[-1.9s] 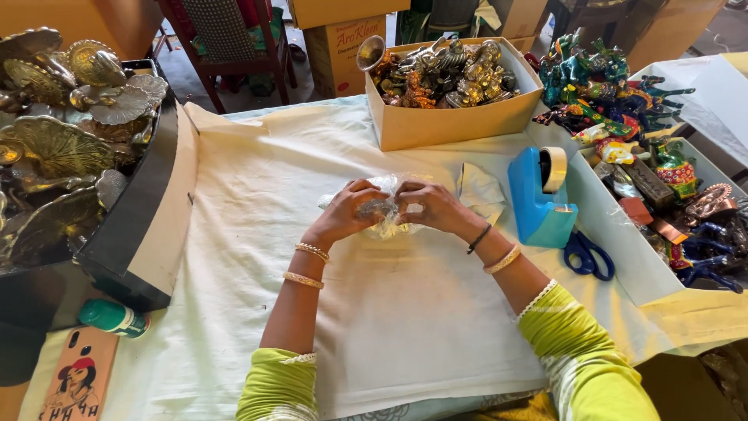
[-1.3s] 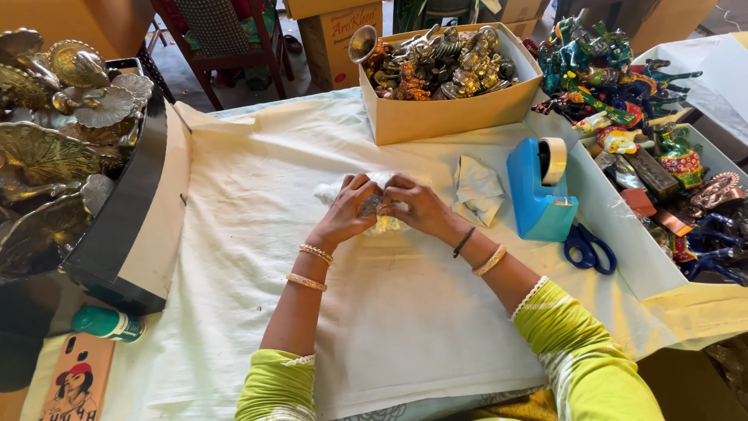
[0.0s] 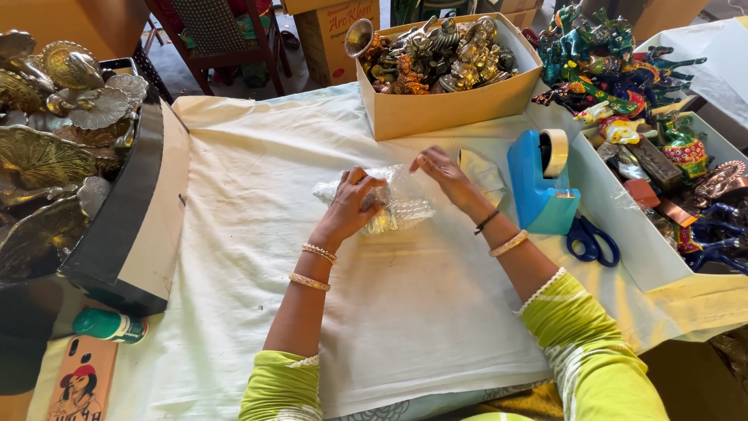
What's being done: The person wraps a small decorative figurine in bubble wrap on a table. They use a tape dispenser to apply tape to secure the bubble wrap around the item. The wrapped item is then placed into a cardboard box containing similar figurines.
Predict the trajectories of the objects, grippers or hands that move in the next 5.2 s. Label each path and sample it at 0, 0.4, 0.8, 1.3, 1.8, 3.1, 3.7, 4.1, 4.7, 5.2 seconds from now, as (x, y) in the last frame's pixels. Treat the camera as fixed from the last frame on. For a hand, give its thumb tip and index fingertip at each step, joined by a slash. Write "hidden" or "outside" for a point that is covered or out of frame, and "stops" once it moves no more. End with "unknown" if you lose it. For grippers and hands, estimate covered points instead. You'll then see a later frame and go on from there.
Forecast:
strip of clear tape: hidden hidden hidden hidden hidden hidden (558, 176) (563, 196) (567, 209) (461, 204)
right hand: (422, 157)/(415, 166) (391, 201)/(397, 193) (388, 203)/(393, 188) (395, 198)/(396, 191) (394, 193)/(396, 188) (574, 174)/(581, 176) (563, 183)/(569, 181) (576, 196)/(587, 193) (568, 216)/(569, 215) (460, 220)/(465, 214)

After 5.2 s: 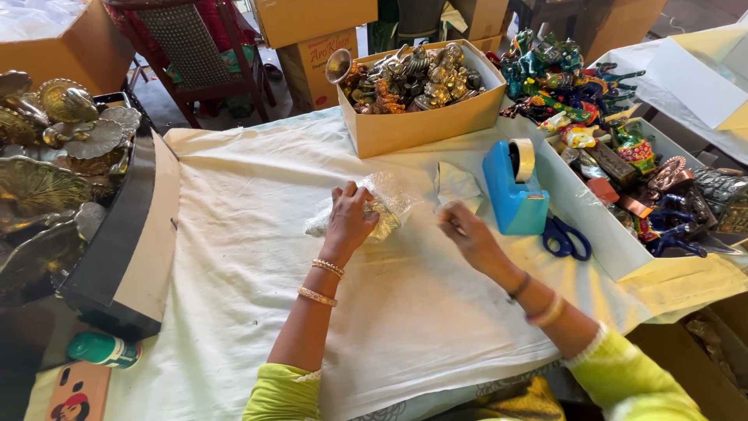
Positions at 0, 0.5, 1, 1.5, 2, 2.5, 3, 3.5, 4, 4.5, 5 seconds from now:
bubble-wrapped metal figurine: (372, 212) (363, 213) (364, 211) (368, 212) (358, 217) (361, 201) (369, 195) (363, 189) (359, 195) (357, 200) (354, 200)
strip of clear tape: (441, 210) (375, 195) hidden hidden hidden hidden hidden hidden hidden hidden hidden
left hand: (376, 217)/(369, 200) (371, 219)/(368, 201) (378, 214)/(372, 203) (367, 212)/(370, 197) (324, 225)/(321, 210) (341, 202)/(334, 179) (348, 201)/(335, 172) (360, 215)/(337, 184) (355, 223)/(331, 195) (352, 226)/(330, 186) (352, 225)/(334, 194)
right hand: (441, 225)/(445, 220) (378, 208)/(379, 200) (379, 209)/(382, 197) (382, 205)/(380, 196) (378, 206)/(374, 197) (377, 196)/(369, 195) (387, 225)/(379, 187) (394, 219)/(371, 189) (391, 217)/(376, 185) (392, 222)/(373, 197) (386, 224)/(374, 182)

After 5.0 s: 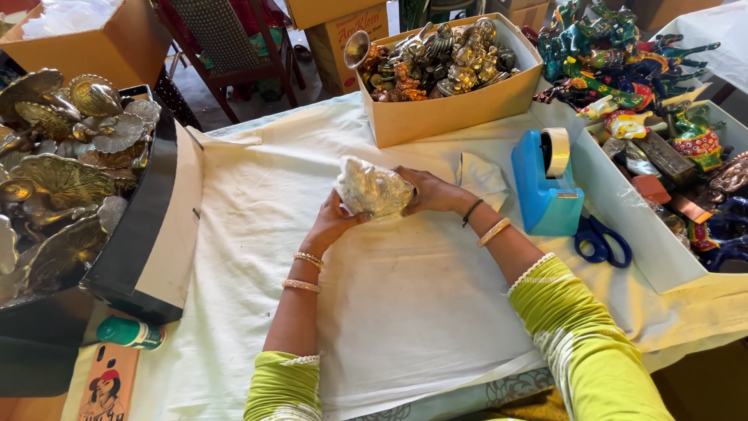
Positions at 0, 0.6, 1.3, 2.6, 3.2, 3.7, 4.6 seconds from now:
bubble-wrapped metal figurine: (373, 189) (367, 212) (373, 219) (375, 227) stops
left hand: (370, 215)/(354, 183) (338, 216)/(353, 171) (350, 193)/(346, 189) (356, 186)/(353, 186) (357, 189)/(356, 181) stops
right hand: (404, 215)/(393, 172) (403, 197)/(376, 192) (394, 176)/(393, 160) (388, 185)/(384, 177) (386, 180)/(392, 179) (396, 184)/(391, 179) (379, 183)/(375, 185)

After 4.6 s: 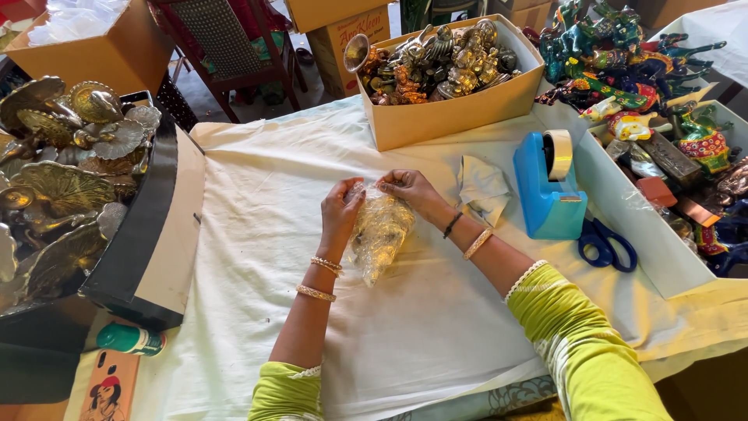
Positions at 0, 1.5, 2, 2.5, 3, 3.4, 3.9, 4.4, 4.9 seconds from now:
strip of clear tape: hidden hidden hidden hidden hidden hidden hidden (570, 185) (568, 166)
left hand: (364, 191)/(362, 180) (365, 190)/(366, 190) (360, 201)/(378, 188) (360, 205)/(388, 186) (365, 205)/(388, 185) (368, 205)/(386, 189) stops
right hand: (382, 185)/(378, 187) (386, 204)/(383, 198) (385, 201)/(386, 185) (391, 195)/(394, 174) (393, 191)/(398, 173) (395, 193)/(391, 178) (444, 173)/(447, 159) (582, 183)/(584, 180) (574, 173)/(581, 170)

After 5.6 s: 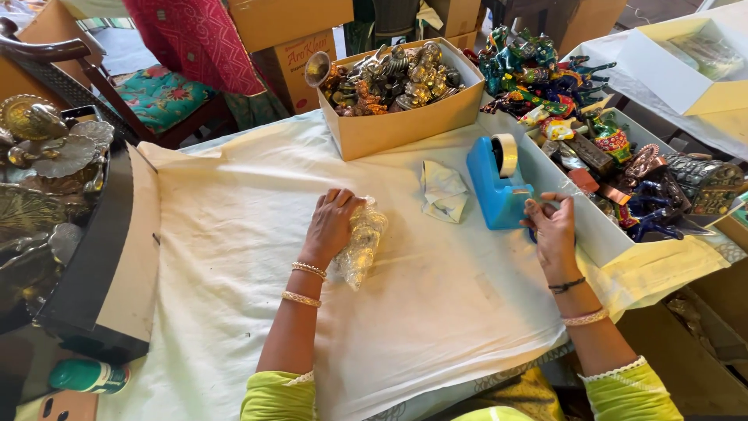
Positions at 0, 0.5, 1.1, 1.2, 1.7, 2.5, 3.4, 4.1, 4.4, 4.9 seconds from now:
bubble-wrapped metal figurine: (362, 241) (363, 239) (362, 241) (361, 239) (362, 243) (364, 244) (360, 231) (363, 221) (345, 191) (324, 190)
strip of clear tape: (522, 194) (523, 202) (385, 190) (362, 190) hidden hidden hidden hidden hidden hidden
left hand: (345, 218)/(362, 200) (343, 216)/(357, 194) (344, 215)/(356, 190) (344, 216)/(355, 191) (348, 213)/(360, 190) (349, 213)/(360, 190) (320, 213)/(328, 189) (357, 241)/(355, 192) (335, 204)/(327, 185) (330, 206)/(307, 183)
right hand: (528, 201)/(544, 196) (525, 207)/(527, 209) (383, 189)/(386, 192) (363, 186)/(367, 189) (358, 199)/(360, 192) (363, 205)/(361, 195) (367, 201)/(365, 193) (367, 185)/(358, 189) (379, 170)/(358, 186) (363, 185)/(354, 178)

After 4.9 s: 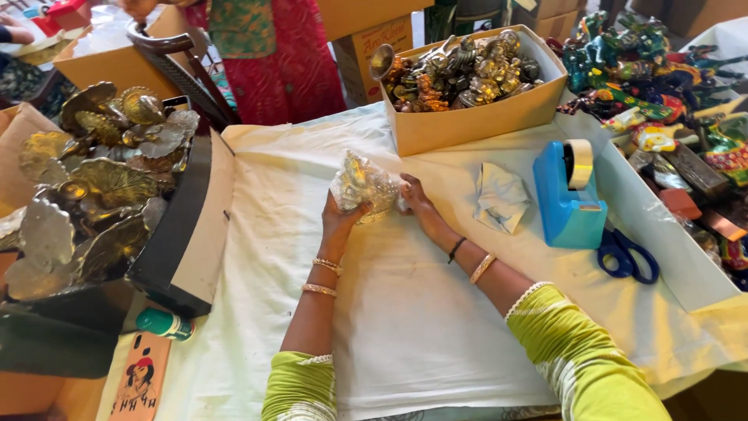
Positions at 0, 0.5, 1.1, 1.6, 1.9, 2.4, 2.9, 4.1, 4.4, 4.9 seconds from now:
bubble-wrapped metal figurine: (366, 188) (252, 179) (238, 172) (232, 172) (233, 170) (235, 174) (234, 172) (240, 181) stops
left hand: (369, 206)/(350, 180) (272, 184)/(242, 184) (259, 177)/(226, 184) (254, 175)/(222, 186) (257, 174)/(221, 186) (257, 185)/(225, 188) (258, 180)/(227, 190) (276, 224)/(236, 216) (279, 248)/(247, 237) (273, 342)/(237, 329)
right hand: (406, 186)/(400, 178) (396, 195)/(395, 188) (394, 196)/(394, 189) (392, 201)/(393, 192) (391, 201)/(393, 193) (386, 206)/(390, 195) (385, 215)/(388, 201) (389, 231)/(388, 215) stops

